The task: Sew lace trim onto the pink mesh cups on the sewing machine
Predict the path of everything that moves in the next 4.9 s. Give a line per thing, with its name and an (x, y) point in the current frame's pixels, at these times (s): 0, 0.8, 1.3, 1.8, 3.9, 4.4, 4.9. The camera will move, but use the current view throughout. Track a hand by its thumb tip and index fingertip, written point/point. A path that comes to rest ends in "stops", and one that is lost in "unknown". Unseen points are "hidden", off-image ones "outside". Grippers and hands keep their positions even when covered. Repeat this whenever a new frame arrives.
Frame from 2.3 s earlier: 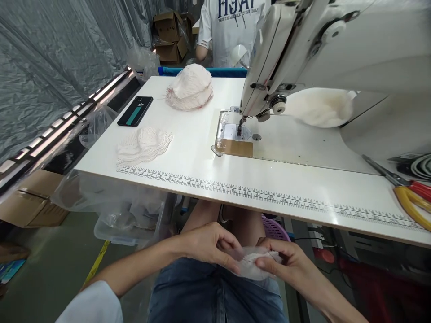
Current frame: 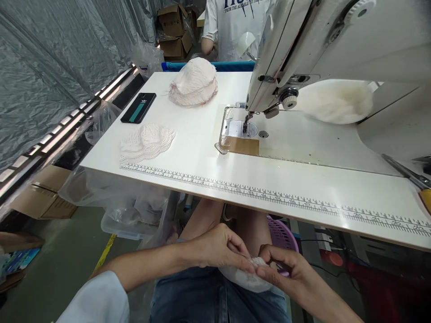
red and yellow handled scissors: (416, 180) (416, 180) (416, 180) (416, 180) hidden hidden outside
pale pink mesh cup with lace: (251, 275) (250, 276) (255, 275) (259, 276) hidden (311, 307) outside
right hand: (254, 264)/(264, 278) (254, 256)/(259, 273) (253, 269)/(260, 273) (260, 268)/(264, 276) outside outside outside/(378, 322)

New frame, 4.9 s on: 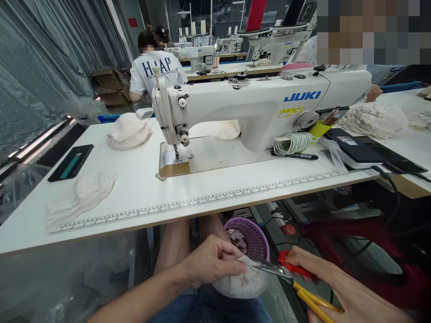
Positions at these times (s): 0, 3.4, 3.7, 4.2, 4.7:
red and yellow handled scissors: (298, 282) hidden (349, 281) (338, 281) (334, 295)
pale pink mesh cup with lace: (242, 280) (314, 284) (307, 283) (303, 280) (293, 282)
left hand: (254, 273)/(253, 270) (333, 277)/(314, 280) (328, 277)/(313, 282) (317, 273)/(307, 276) (301, 275)/(297, 276)

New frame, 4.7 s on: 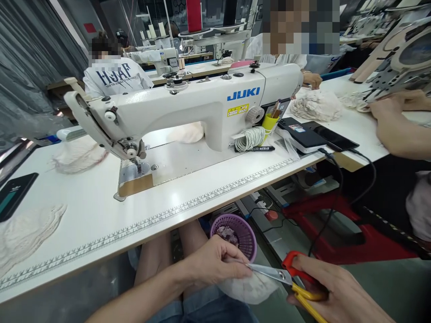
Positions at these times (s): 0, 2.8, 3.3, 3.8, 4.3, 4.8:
red and yellow handled scissors: (294, 283) (249, 161) (250, 166) stops
pale pink mesh cup with lace: (251, 285) (210, 255) (194, 273) (185, 282) (188, 284) (191, 280)
left hand: (255, 277)/(257, 276) (213, 243)/(215, 243) (193, 278)/(197, 266) (185, 286)/(188, 280) (178, 295)/(188, 285) (192, 283)/(193, 282)
right hand: (290, 292)/(300, 285) (243, 168)/(249, 169) (197, 261)/(209, 263) (186, 275)/(196, 276) (192, 275)/(204, 276) (189, 271)/(202, 279)

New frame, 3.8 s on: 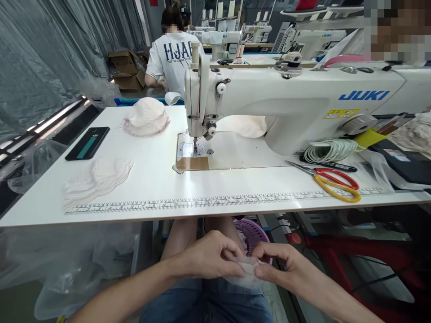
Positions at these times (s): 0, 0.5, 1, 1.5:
left hand: (247, 277)/(243, 271) (238, 281)/(240, 275) (252, 277)/(246, 274) (260, 288)/(252, 274)
right hand: (251, 267)/(258, 272) (255, 270)/(262, 275) (246, 263)/(256, 276) (249, 272)/(255, 282)

